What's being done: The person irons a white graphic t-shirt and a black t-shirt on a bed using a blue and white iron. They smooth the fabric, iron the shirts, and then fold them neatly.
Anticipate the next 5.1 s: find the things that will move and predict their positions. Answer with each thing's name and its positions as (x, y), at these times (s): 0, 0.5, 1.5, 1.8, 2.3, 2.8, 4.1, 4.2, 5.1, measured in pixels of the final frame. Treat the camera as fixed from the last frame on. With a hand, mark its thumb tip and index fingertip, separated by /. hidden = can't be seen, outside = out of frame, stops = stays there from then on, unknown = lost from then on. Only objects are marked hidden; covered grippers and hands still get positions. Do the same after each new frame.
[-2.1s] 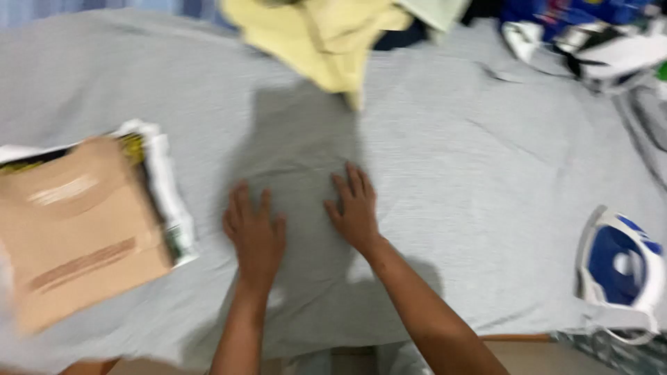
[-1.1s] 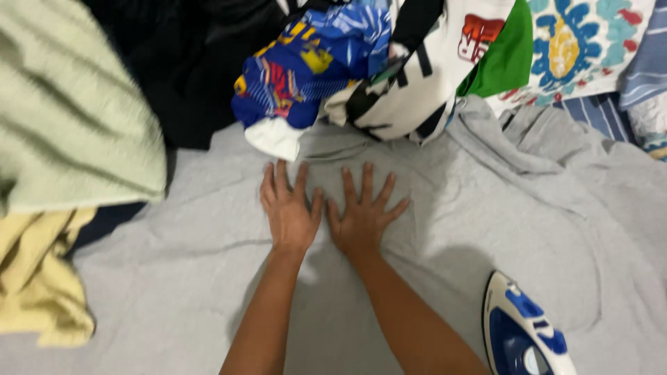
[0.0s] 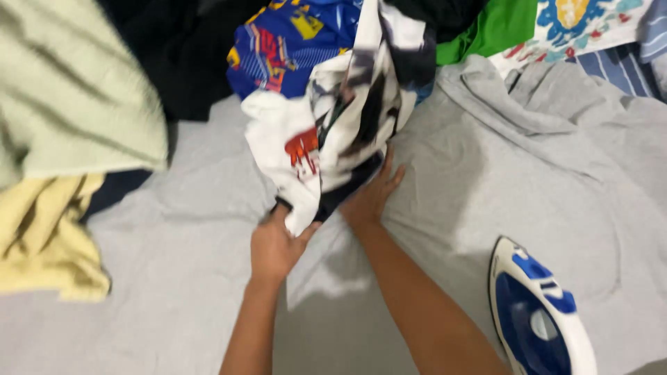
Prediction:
white graphic t-shirt: (333, 130) (348, 242) hidden hidden hidden hidden outside outside (235, 256)
left hand: (323, 230)/(291, 209) (240, 355)/(240, 323) unknown
right hand: (336, 177)/(358, 148) (286, 317)/(294, 301) unknown

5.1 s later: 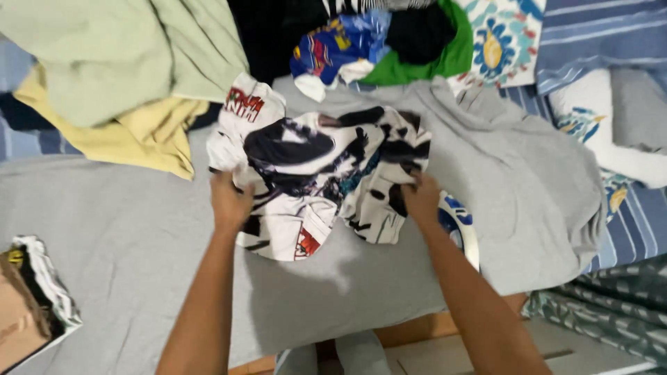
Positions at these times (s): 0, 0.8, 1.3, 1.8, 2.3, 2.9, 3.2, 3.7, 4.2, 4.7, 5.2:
white graphic t-shirt: (318, 172) (316, 169) (331, 164) (329, 105) (310, 157) outside (282, 68) (281, 168) (292, 184) (277, 190) (292, 188)
left hand: (252, 185)/(237, 168) (271, 237)/(262, 238) (235, 163)/(236, 154) (62, 6)/(87, 9) (168, 86)/(164, 100) outside (21, 93)/(27, 58) (196, 320)/(201, 315) (214, 313)/(196, 315) (188, 352)/(184, 345) (166, 231)/(152, 234)
right hand: (405, 185)/(413, 172) (396, 210)/(400, 214) (450, 155)/(446, 166) (586, 23)/(574, 34) (443, 67)/(441, 75) outside (540, 81)/(513, 70) (417, 211)/(420, 214) (300, 261)/(303, 255) (271, 310)/(262, 301) (268, 288)/(281, 281)

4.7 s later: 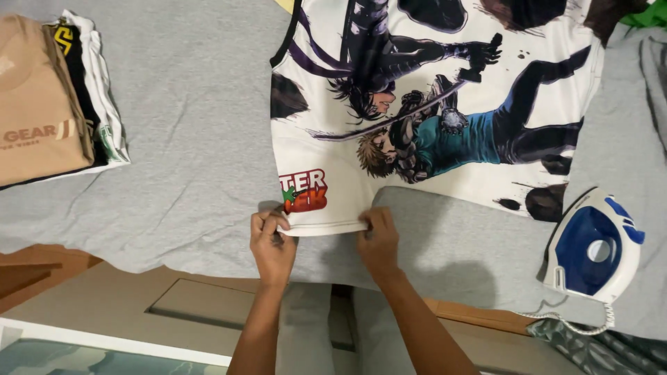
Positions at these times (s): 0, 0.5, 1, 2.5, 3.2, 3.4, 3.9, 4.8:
white graphic t-shirt: (427, 99) (432, 101) (428, 99) (407, 98) (409, 102) (409, 102) (453, 103) (413, 69)
blue and white iron: (595, 248) (595, 248) (595, 248) (595, 248) (598, 228) (561, 213) (391, 182) (330, 163)
left hand: (283, 230)/(285, 225) (289, 89)/(272, 84) (301, 139)/(269, 126) (397, 200)/(385, 171) (518, 187)/(533, 166) (416, 162)/(420, 144) (327, 198)/(303, 183) (293, 216)/(280, 211)
right hand: (365, 227)/(364, 216) (368, 203)/(381, 201) (364, 202)/(380, 201) (522, 210)/(519, 211) (604, 238)/(605, 236) (574, 226)/(569, 224) (397, 182)/(403, 185) (340, 162)/(343, 159)

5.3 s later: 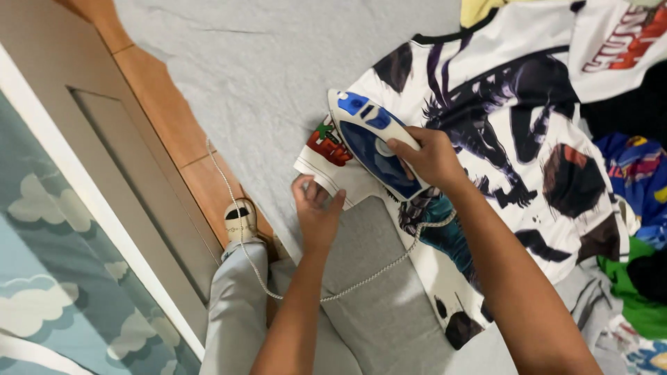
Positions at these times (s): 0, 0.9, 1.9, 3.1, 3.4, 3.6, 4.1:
white graphic t-shirt: (495, 156) (495, 156) (495, 156) (495, 156) (506, 181) (498, 190) (495, 209)
blue and white iron: (377, 144) (377, 152) (357, 171) (461, 136) (453, 148) (438, 184) (427, 149)
left hand: (340, 192)/(314, 177) (343, 185)/(306, 149) (324, 186)/(281, 162) (410, 82)/(393, 71) (404, 76)/(391, 79) (399, 108)/(384, 86) (353, 145)/(378, 140)
right hand: (389, 144)/(392, 146) (394, 155)/(392, 155) (377, 182)/(378, 167) (471, 135)/(461, 141) (458, 148)/(451, 156) (444, 198)/(439, 198) (427, 161)/(426, 161)

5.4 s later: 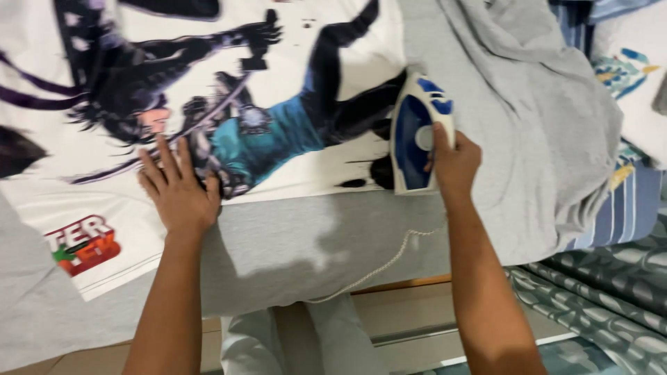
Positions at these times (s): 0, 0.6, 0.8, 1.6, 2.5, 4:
white graphic t-shirt: (208, 99) (208, 99) (220, 114) (223, 149) (224, 106) (237, 135)
blue and white iron: (421, 133) (493, 163) stops
left hand: (214, 174)/(181, 138) (145, 225)/(92, 219) (93, 243)/(58, 262) (99, 316)/(98, 313) outside/(10, 111) (47, 276)/(42, 258)
right hand: (435, 125)/(430, 145) (408, 184)/(424, 174) (409, 167)/(404, 173) (393, 225)/(395, 223) (411, 122)/(411, 132) (410, 191)/(418, 176)

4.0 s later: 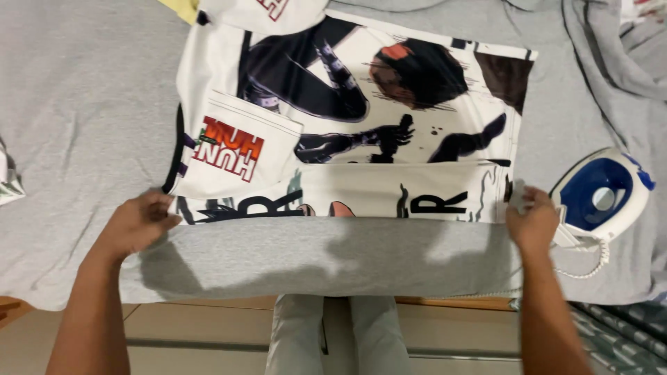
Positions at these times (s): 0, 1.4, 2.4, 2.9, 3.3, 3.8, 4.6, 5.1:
white graphic t-shirt: (349, 125) (358, 123) (367, 121) (370, 113) (379, 131) (349, 152) (352, 156) (364, 160)
left hand: (177, 221)/(174, 207) (283, 123)/(289, 98) outside outside (217, 34)/(210, 35) (188, 162)/(192, 155) (207, 83)/(198, 80) (287, 152)/(274, 125)
right hand: (505, 205)/(515, 192) (359, 138)/(373, 107) (514, 64)/(531, 38) (521, 64)/(526, 59) (567, 123)/(573, 119) (481, 197)/(476, 174) (313, 139)/(318, 131) (328, 151)/(340, 135)

